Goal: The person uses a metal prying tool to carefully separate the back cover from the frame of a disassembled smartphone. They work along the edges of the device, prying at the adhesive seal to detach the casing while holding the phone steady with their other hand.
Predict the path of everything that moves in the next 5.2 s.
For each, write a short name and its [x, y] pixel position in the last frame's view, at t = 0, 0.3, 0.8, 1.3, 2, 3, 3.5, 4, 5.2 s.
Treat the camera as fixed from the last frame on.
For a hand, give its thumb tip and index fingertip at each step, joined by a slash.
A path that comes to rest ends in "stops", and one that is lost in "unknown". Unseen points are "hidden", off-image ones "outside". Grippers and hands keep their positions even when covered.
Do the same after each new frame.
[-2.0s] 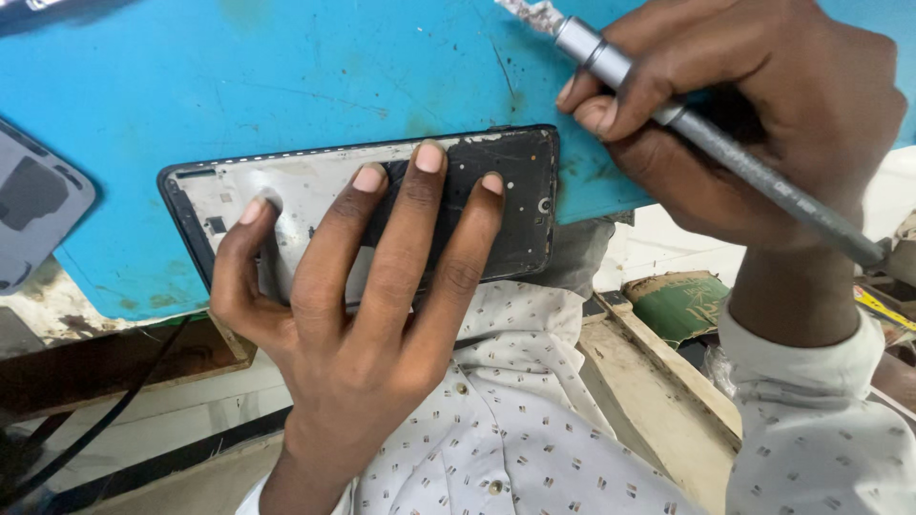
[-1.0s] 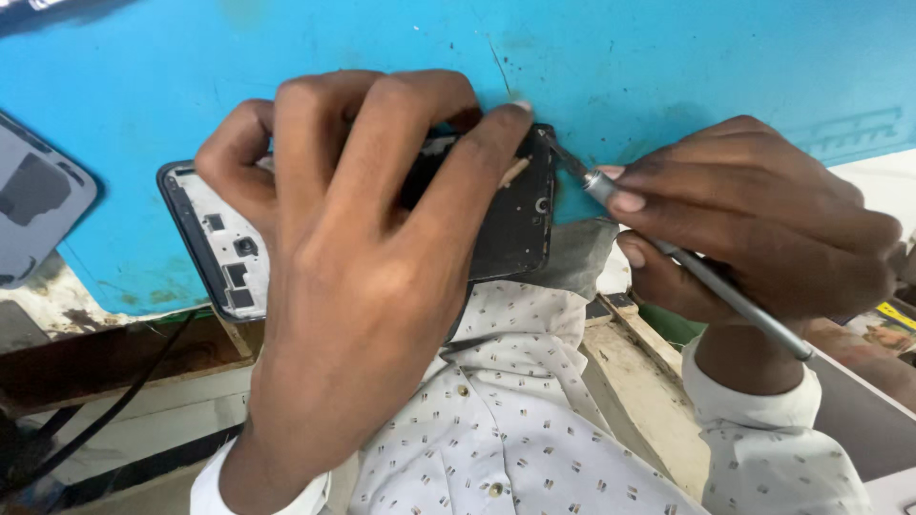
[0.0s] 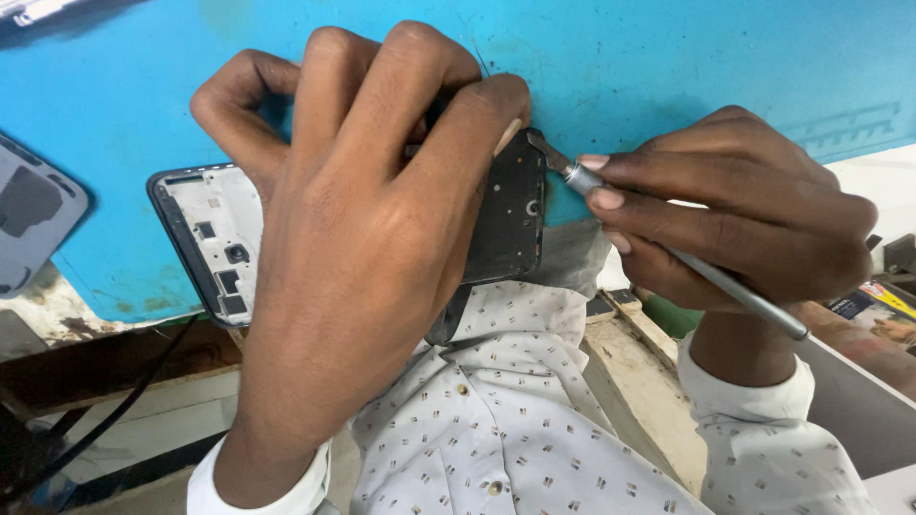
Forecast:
metal prying knife: [667, 240] [691, 240] [700, 236] [683, 234] [668, 233] [701, 238] [710, 247] [700, 252] [739, 239]
right hand: [596, 208]/[608, 201] [610, 212]/[620, 192] [613, 217]/[623, 200] [593, 199]/[596, 187] [590, 213]/[593, 197] [586, 207]/[597, 183] [602, 209]/[608, 192] [584, 204]/[597, 191] [643, 217]/[652, 183]

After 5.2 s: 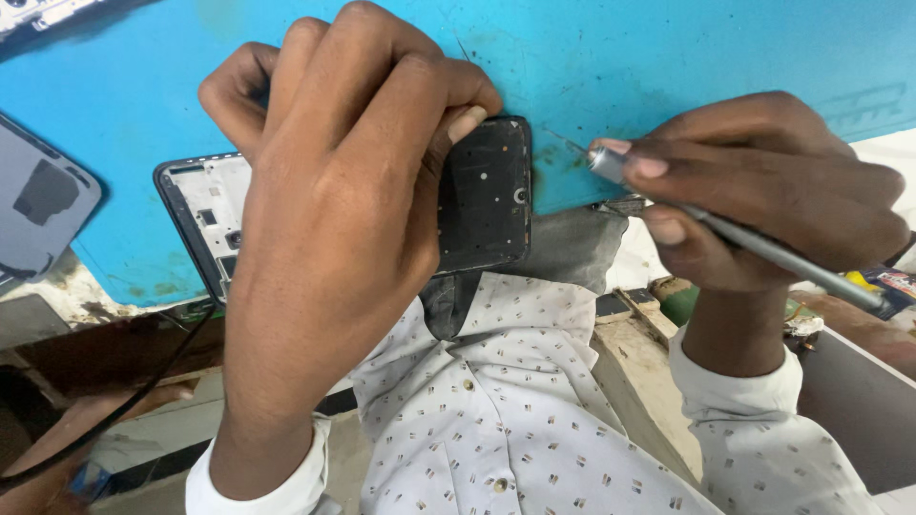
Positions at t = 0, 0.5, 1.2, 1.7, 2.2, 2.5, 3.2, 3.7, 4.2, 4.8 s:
disassembled smartphone frame: [349, 212] [350, 211] [356, 207] [353, 205] [346, 211] [352, 243] [325, 233] [335, 228] [315, 229] [307, 234]
metal prying knife: [713, 223] [680, 228] [682, 224] [694, 219] [715, 95] [619, 30] [592, 5] stops
left hand: [461, 125]/[477, 120] [464, 134]/[475, 123] [451, 160]/[497, 124] [477, 177]/[497, 131] [511, 226]/[425, 117] [491, 227]/[468, 180] [456, 193]/[476, 213] [485, 195]/[477, 205] [469, 211]/[470, 195] [463, 191]/[471, 186]
right hand: [632, 207]/[640, 173] [586, 182]/[595, 171] [604, 179]/[616, 176] [617, 176]/[632, 175] [691, 89]/[685, 38] [678, 26]/outside [549, 265]/[613, 245] [536, 250]/[609, 231] [591, 278]/[563, 210] [541, 232]/[579, 179]

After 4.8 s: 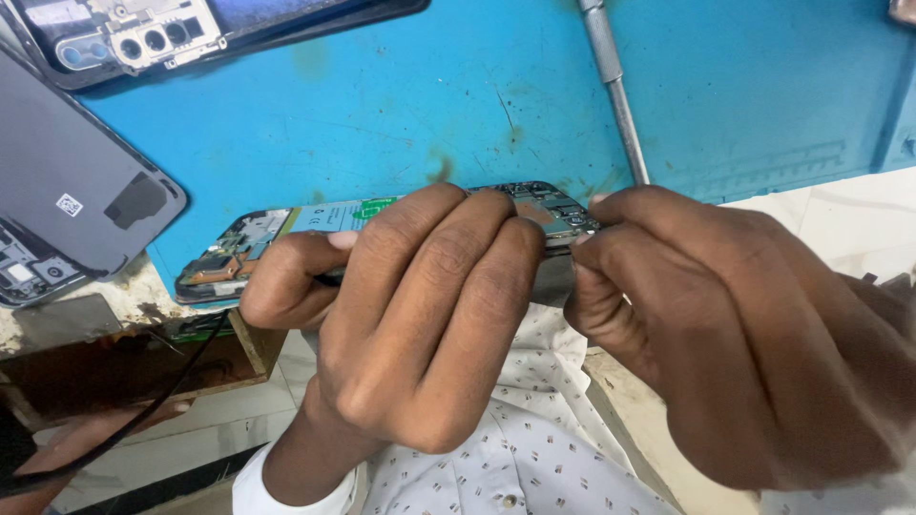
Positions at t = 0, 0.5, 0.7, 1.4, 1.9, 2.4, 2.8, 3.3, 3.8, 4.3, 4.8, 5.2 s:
disassembled smartphone frame: [389, 243] [401, 237] [392, 237] [394, 238] [386, 236] [402, 234] [394, 234] [400, 229] [404, 251] [396, 197] [380, 204] [381, 204]
metal prying knife: [613, 77] [613, 77] [613, 77] [613, 77] [613, 77] [613, 77] [613, 77] [613, 77] [613, 77] [668, 69] [777, 186] [699, 271]
left hand: [524, 215]/[531, 211] [534, 220]/[538, 205] [530, 218]/[532, 202] [526, 211]/[535, 202] [526, 201]/[528, 193] [513, 202]/[535, 204] [509, 199]/[526, 196] [512, 192]/[534, 193] [564, 222]/[529, 204] [564, 226]/[520, 138] [566, 291]/[529, 162] [558, 302]/[532, 168]
right hand: [579, 253]/[617, 211] [644, 282]/[660, 264] [607, 292]/[613, 252] [639, 263]/[642, 237] [567, 253]/[615, 223] [623, 291]/[676, 276] [624, 279]/[606, 232] [606, 259]/[641, 208] [619, 205]/[613, 192] [724, 183]/[759, 130] [729, 146]/[733, 128] [621, 223]/[650, 178]

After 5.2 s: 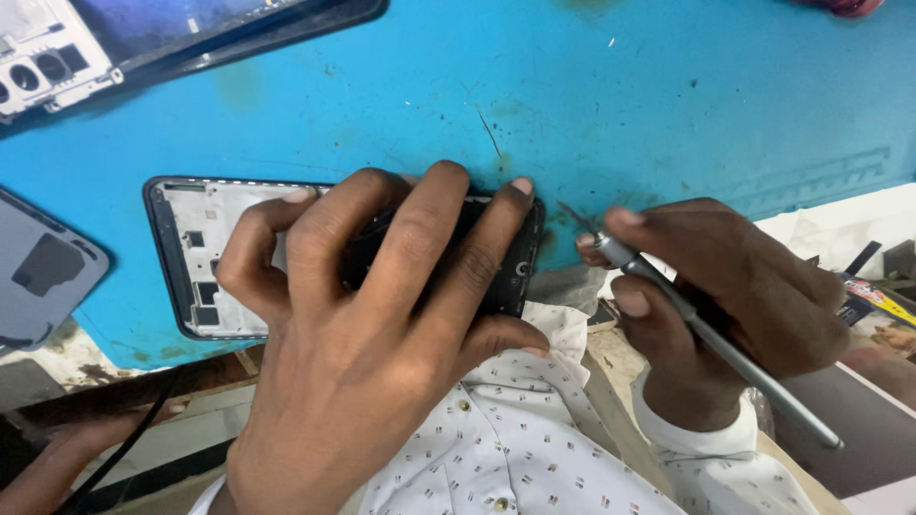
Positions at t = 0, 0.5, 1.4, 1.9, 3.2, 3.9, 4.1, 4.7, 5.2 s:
metal prying knife: [694, 322] [662, 323] [676, 322] [646, 318] [674, 309] [629, 312] [635, 310] [706, 289] [641, 319]
left hand: [543, 355]/[509, 212] [540, 356]/[511, 213] [514, 262]/[537, 195] [458, 239]/[517, 201] [456, 231]/[525, 186] [464, 239]/[471, 184] [452, 234]/[473, 205] [519, 219]/[534, 197] [420, 229]/[383, 201]
right hand: [609, 266]/[640, 218] [587, 267]/[607, 242] [587, 272]/[607, 257] [568, 276]/[571, 254] [573, 258]/[571, 246] [571, 279]/[564, 263] [583, 264]/[571, 258] [662, 268]/[664, 231] [579, 298]/[587, 273]

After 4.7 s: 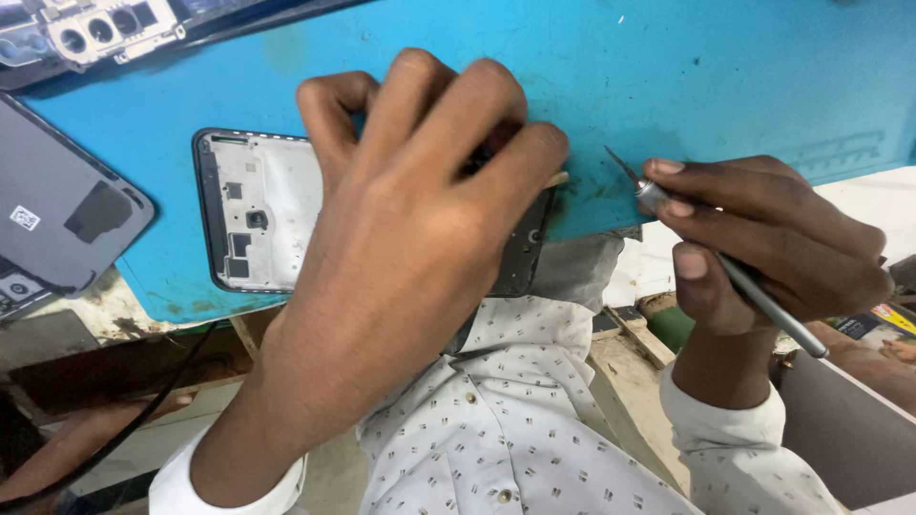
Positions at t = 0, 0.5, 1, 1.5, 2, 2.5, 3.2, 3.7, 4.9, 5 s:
disassembled smartphone frame: [375, 217] [375, 216] [348, 232] [346, 231] [350, 225] [368, 222] [371, 218] [360, 222] [339, 237] [341, 244]
metal prying knife: [713, 253] [650, 281] [658, 285] [660, 283] [645, 272] [605, 261] [592, 257] [583, 252] [451, 267] [451, 282]
left hand: [535, 174]/[551, 152] [443, 175]/[408, 148] [450, 329]/[402, 189] [440, 308]/[403, 190] [393, 255]/[406, 189] [336, 221]/[359, 159] [320, 217]/[337, 186] [310, 257]/[338, 192] [290, 225]/[322, 202] [295, 226]/[324, 207]
right hand: [670, 232]/[671, 200] [590, 263]/[598, 237] [575, 293]/[554, 231] [591, 303]/[561, 245] [554, 251]/[538, 217] [540, 236]/[518, 207] [519, 225]/[509, 196] [514, 222]/[495, 187] [370, 229]/[324, 181] [362, 238]/[314, 184]

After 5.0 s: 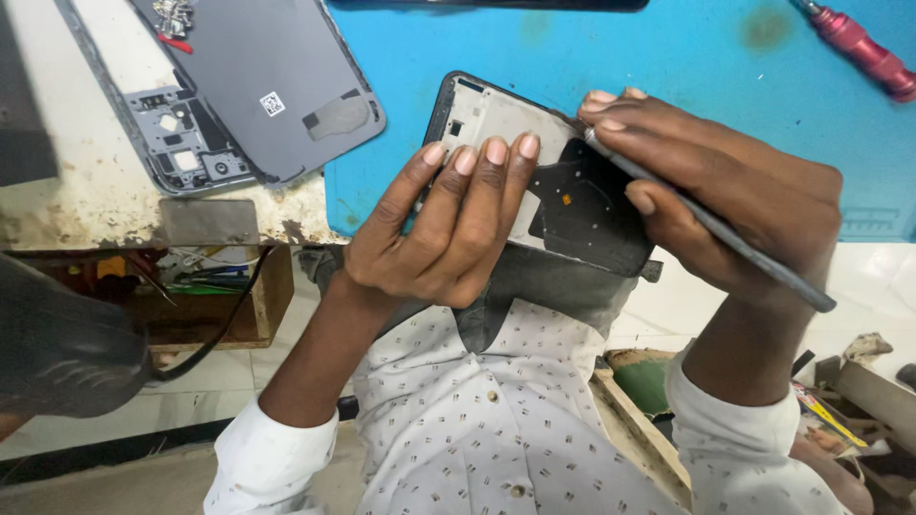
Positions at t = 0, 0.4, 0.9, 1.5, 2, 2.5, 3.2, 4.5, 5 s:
disassembled smartphone frame: [538, 179] [539, 176] [541, 171] [545, 172] [536, 172] [547, 170] [550, 163] [493, 277] [497, 284]
metal prying knife: [690, 209] [670, 191] [745, 260] [692, 238] [634, 201] [625, 162] [716, 186] [685, 290] [643, 287]
left hand: [486, 158]/[529, 146] [489, 159]/[530, 146] [486, 147]/[537, 136] [485, 166]/[537, 139] [479, 155]/[530, 138] [501, 180]/[536, 166] [548, 235]/[541, 180] [561, 295]/[531, 319] [538, 317]/[493, 347]
right hand: [605, 165]/[597, 109] [582, 153]/[568, 106] [676, 214]/[670, 185] [632, 241]/[630, 182] [592, 224]/[568, 151] [558, 182]/[519, 122] [611, 272]/[701, 183] [680, 282]/[695, 236] [607, 262]/[621, 225]

